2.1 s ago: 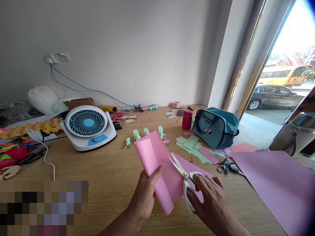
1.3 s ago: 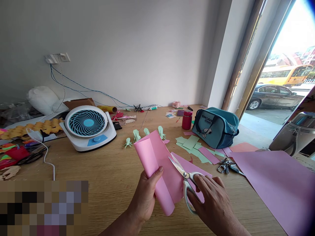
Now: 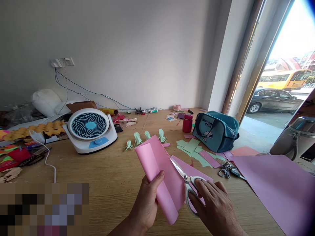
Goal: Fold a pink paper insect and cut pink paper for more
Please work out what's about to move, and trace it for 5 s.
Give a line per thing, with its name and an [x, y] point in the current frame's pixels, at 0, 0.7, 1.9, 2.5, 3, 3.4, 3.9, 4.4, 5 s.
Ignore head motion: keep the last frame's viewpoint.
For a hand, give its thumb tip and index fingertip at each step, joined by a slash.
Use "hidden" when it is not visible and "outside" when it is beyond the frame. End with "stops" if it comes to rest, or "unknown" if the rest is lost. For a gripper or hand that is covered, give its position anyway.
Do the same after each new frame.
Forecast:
pink paper sheet: [161, 174] [163, 175] [165, 178] [165, 177] [166, 178] [166, 180] stops
left hand: [165, 170]/[165, 170] [169, 172]/[169, 172] [169, 175]/[168, 175] [170, 176]/[169, 176] [171, 177]/[171, 178] [171, 178]/[172, 178] [173, 179]/[175, 180] stops

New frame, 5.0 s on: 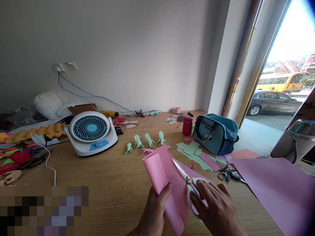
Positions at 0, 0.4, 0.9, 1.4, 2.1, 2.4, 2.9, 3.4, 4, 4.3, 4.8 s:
pink paper sheet: [167, 184] [167, 184] [170, 186] [170, 191] [166, 190] [171, 195] [173, 195] stops
white-handled scissors: [190, 181] [190, 181] [199, 178] [195, 184] [187, 183] [187, 183] [189, 182] stops
right hand: [194, 190]/[198, 197] [194, 191]/[198, 197] [192, 189]/[193, 186] [189, 195]/[189, 189] [190, 195]/[193, 197] [191, 195]/[193, 195] [192, 192]/[193, 190] [194, 190]/[195, 190] [195, 189]/[196, 190] [195, 190]/[196, 189] [196, 189]/[198, 192]

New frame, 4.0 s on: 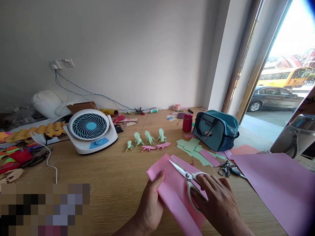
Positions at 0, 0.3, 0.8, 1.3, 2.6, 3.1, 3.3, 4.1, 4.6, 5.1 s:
pink paper sheet: [175, 191] [175, 191] [174, 190] [173, 190] [175, 192] [169, 183] [167, 181] [167, 179] [166, 171] [156, 160]
white-handled scissors: [190, 178] [190, 177] [190, 177] [189, 177] [193, 174] [198, 171] [203, 171] [195, 176] [194, 177] [192, 177]
left hand: [165, 171]/[167, 170] [165, 171]/[166, 170] [165, 171]/[165, 169] [164, 171]/[165, 167] [165, 170]/[165, 166] [156, 161]/[159, 155] [153, 158]/[156, 154] [161, 163]/[161, 158] [176, 179]/[171, 178] [164, 167]/[160, 166]
right hand: [195, 185]/[196, 186] [195, 185]/[196, 185] [196, 185]/[198, 187] [195, 184]/[196, 188] [198, 184]/[200, 190] [201, 179]/[207, 183] [206, 179]/[211, 180] [186, 185]/[191, 182] [186, 185]/[190, 182] [191, 184]/[189, 185]

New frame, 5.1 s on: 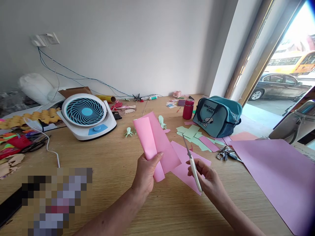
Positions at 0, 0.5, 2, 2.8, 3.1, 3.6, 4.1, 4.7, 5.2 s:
pink paper sheet: [156, 146] [155, 144] [156, 148] [156, 148] [156, 147] [156, 148] [156, 148] [149, 148] [134, 156]
white-handled scissors: [191, 161] [186, 161] [191, 160] [193, 160] [194, 160] [193, 161] [200, 152] [218, 160] [212, 163]
left hand: [164, 152]/[160, 151] [163, 151]/[160, 148] [165, 152]/[162, 150] [166, 153]/[163, 150] [165, 153]/[163, 149] [166, 153]/[163, 150] [164, 152]/[161, 147] [156, 153]/[152, 149] [141, 162]/[139, 159]
right hand: [190, 167]/[187, 168] [189, 172]/[191, 171] [191, 169]/[194, 173] [192, 169]/[194, 172] [193, 169]/[195, 173] [191, 169]/[196, 174] [197, 162]/[200, 162] [214, 160]/[216, 160] [215, 159]/[214, 157]

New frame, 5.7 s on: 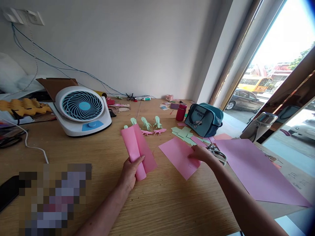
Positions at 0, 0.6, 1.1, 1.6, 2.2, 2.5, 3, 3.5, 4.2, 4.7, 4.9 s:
pink paper sheet: [138, 151] [139, 153] [145, 152] [154, 150] [151, 151] [158, 160] [161, 162] [155, 160] [155, 182] [153, 187] [152, 187]
pink paper sheet: [181, 156] [195, 143] [202, 147] stops
left hand: [146, 155]/[142, 155] [146, 155]/[141, 153] [150, 157]/[150, 152] [137, 151]/[135, 146] [140, 153]/[138, 150] [145, 157]/[145, 155] [144, 155]/[138, 143] [154, 166]/[158, 166] [163, 196]/[166, 201] [164, 204]/[159, 209] [159, 197]/[151, 204]
right hand: [189, 153]/[190, 151] [204, 139]/[206, 140] [162, 162]/[163, 163] [177, 144]/[182, 149] [184, 181]/[177, 169] [192, 162]/[189, 150] [182, 170]/[170, 164] [179, 184]/[178, 162] [190, 203]/[181, 188] [181, 199]/[184, 206] [181, 197]/[181, 202]

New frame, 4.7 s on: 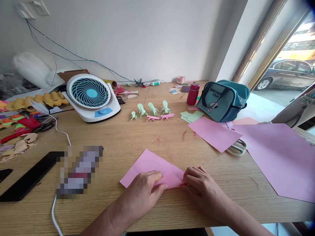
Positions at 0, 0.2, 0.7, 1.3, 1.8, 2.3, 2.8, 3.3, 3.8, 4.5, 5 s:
pink paper sheet: [154, 170] [153, 170] [154, 169] [154, 168] [154, 167] [154, 167] [153, 166] [154, 166] [148, 164] [157, 177] [160, 195]
left hand: [163, 186]/[157, 190] [160, 179]/[150, 185] [157, 169]/[148, 175] [152, 167]/[151, 173] [152, 167]/[151, 172] [152, 166]/[152, 171] [152, 166]/[151, 171] [153, 166]/[155, 163] [168, 188]/[171, 167] [142, 180]/[142, 170] [145, 196]/[149, 196]
right hand: [183, 183]/[186, 190] [183, 182]/[183, 186] [181, 173]/[187, 182] [178, 170]/[184, 176] [182, 173]/[178, 172] [180, 178]/[174, 173] [177, 179]/[170, 173] [175, 179]/[170, 173] [176, 180]/[171, 177] [187, 189]/[182, 193] [183, 184]/[175, 185]

